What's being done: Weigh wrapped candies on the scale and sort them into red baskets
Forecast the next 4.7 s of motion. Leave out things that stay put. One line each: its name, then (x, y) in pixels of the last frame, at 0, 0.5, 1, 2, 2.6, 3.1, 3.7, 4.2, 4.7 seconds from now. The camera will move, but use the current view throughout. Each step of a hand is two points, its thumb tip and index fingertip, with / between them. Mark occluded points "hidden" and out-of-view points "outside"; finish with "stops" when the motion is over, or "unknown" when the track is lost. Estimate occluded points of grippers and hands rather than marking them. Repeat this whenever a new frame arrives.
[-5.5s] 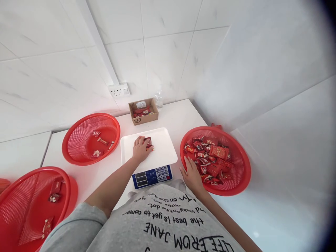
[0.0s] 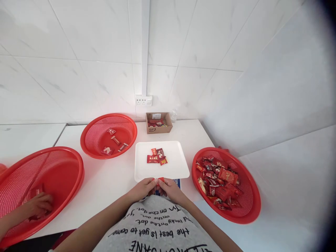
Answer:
orange-red candy packet: (160, 181) (160, 184) (151, 173) (154, 185) (151, 186) (148, 177) (151, 180) (150, 179) (154, 189)
left hand: (158, 179)/(157, 188) (158, 179)/(155, 192) (150, 169)/(150, 180) (156, 173)/(157, 180) (154, 171)/(157, 177) (150, 170)/(149, 175) (153, 176)/(151, 178) (151, 173)/(149, 177) (157, 176)/(156, 184)
right hand: (158, 179)/(158, 190) (156, 182)/(156, 194) (166, 166)/(164, 162) (156, 174)/(156, 174) (154, 171)/(158, 180) (165, 159)/(166, 163) (153, 155)/(156, 154) (153, 154)/(153, 152) (155, 178)/(156, 185)

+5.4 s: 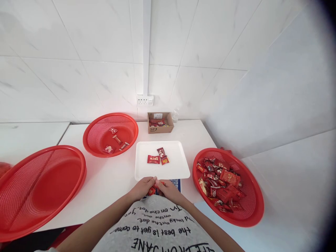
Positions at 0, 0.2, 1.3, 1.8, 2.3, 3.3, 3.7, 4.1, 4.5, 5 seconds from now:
orange-red candy packet: (153, 190) (153, 190) (158, 178) (159, 174) (161, 177) (162, 177) (162, 178) stops
small orange-red candy: hidden hidden (153, 186) (153, 175) hidden hidden hidden hidden hidden hidden
left hand: (158, 176)/(162, 188) (157, 176)/(163, 188) (157, 173)/(157, 183) (155, 177)/(154, 172) (152, 166)/(156, 160) (152, 159)/(153, 150) (167, 162)/(166, 149) (162, 157)/(164, 152) (162, 156)/(163, 153) (160, 150)/(162, 147)
right hand: (156, 180)/(160, 192) (157, 177)/(160, 190) (160, 172)/(160, 184) (158, 174)/(155, 175) (159, 174)/(157, 179) (160, 175)/(158, 180) (160, 176)/(159, 181) stops

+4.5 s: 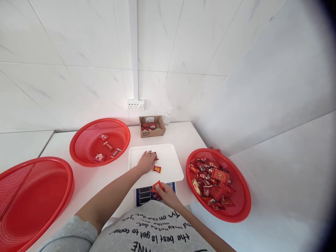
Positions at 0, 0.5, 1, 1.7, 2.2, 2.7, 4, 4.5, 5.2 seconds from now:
orange-red candy packet: (156, 186) (157, 187) (157, 186) (154, 183) (151, 191) (151, 194) (153, 195) (160, 192) (164, 190)
small orange-red candy: hidden hidden hidden (149, 187) (159, 186) hidden hidden hidden hidden
left hand: (155, 160)/(157, 157) (153, 155)/(155, 152) (157, 163)/(157, 155) (153, 188)/(153, 183) (149, 188)/(148, 187) (151, 190)/(152, 186) (152, 186)/(150, 197) (161, 186)/(156, 196) (164, 177)/(162, 192)
right hand: (154, 184)/(153, 190) (154, 184)/(153, 190) (154, 184)/(153, 190) (154, 182)/(149, 183) (156, 185)/(155, 177) (148, 190)/(150, 205) (151, 188)/(151, 206) (158, 189)/(158, 206) (165, 182)/(162, 196)

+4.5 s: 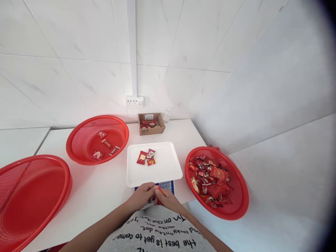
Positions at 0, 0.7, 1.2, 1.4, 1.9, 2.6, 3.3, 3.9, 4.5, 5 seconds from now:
red plastic mesh basket: (98, 139) (98, 139) (98, 139) (98, 139) (98, 139) (98, 139) (98, 139) (96, 145) (79, 183) (11, 213)
red plastic mesh basket: (29, 201) (29, 201) (29, 201) (29, 201) (29, 201) (29, 201) (29, 201) (29, 201) (3, 164) (84, 145)
orange-red candy packet: (159, 192) (162, 190) (171, 189) (166, 187) (157, 192) (143, 199) (148, 196) (147, 193) stops
left hand: (160, 186)/(155, 196) (163, 177)/(160, 192) (172, 180)/(168, 195) (167, 180)/(164, 198) (155, 187)/(152, 204) (145, 191)/(140, 202) unknown
right hand: (156, 189)/(156, 205) (163, 183)/(160, 196) (168, 189)/(170, 199) (165, 190)/(168, 201) (149, 192)/(155, 204) (144, 189)/(144, 205) (147, 186)/(145, 202) (145, 184)/(144, 200) stops

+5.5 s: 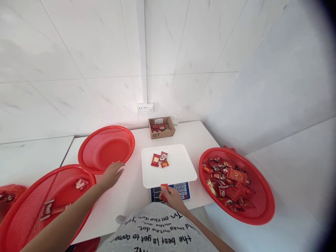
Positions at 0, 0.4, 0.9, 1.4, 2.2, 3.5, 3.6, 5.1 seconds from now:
large red candy packet: (155, 160) (155, 160) (155, 160) (156, 155) hidden (115, 161) stops
dark red and white candy: (163, 156) (163, 156) (163, 156) (166, 154) hidden (109, 151) stops
red and yellow candy: (164, 164) (164, 164) (164, 164) (167, 163) hidden (116, 154) stops
orange-red candy packet: (164, 191) (163, 191) hidden hidden hidden (165, 190) (167, 189) (168, 158)
small orange-red candy: hidden hidden (160, 173) hidden hidden (115, 165) (115, 165) hidden
left hand: (123, 170)/(126, 166) (162, 185)/(162, 187) (159, 172)/(159, 161) (171, 165)/(169, 154) (141, 145)/(140, 145) (168, 179)/(169, 193) (169, 180)/(170, 193) (180, 170)/(176, 169)
right hand: (161, 184)/(161, 197) (156, 190)/(159, 197) (165, 190)/(166, 195) (176, 190)/(177, 195) (176, 191)/(177, 195) (165, 183)/(167, 195) (166, 183)/(167, 195) (210, 181)/(207, 177)

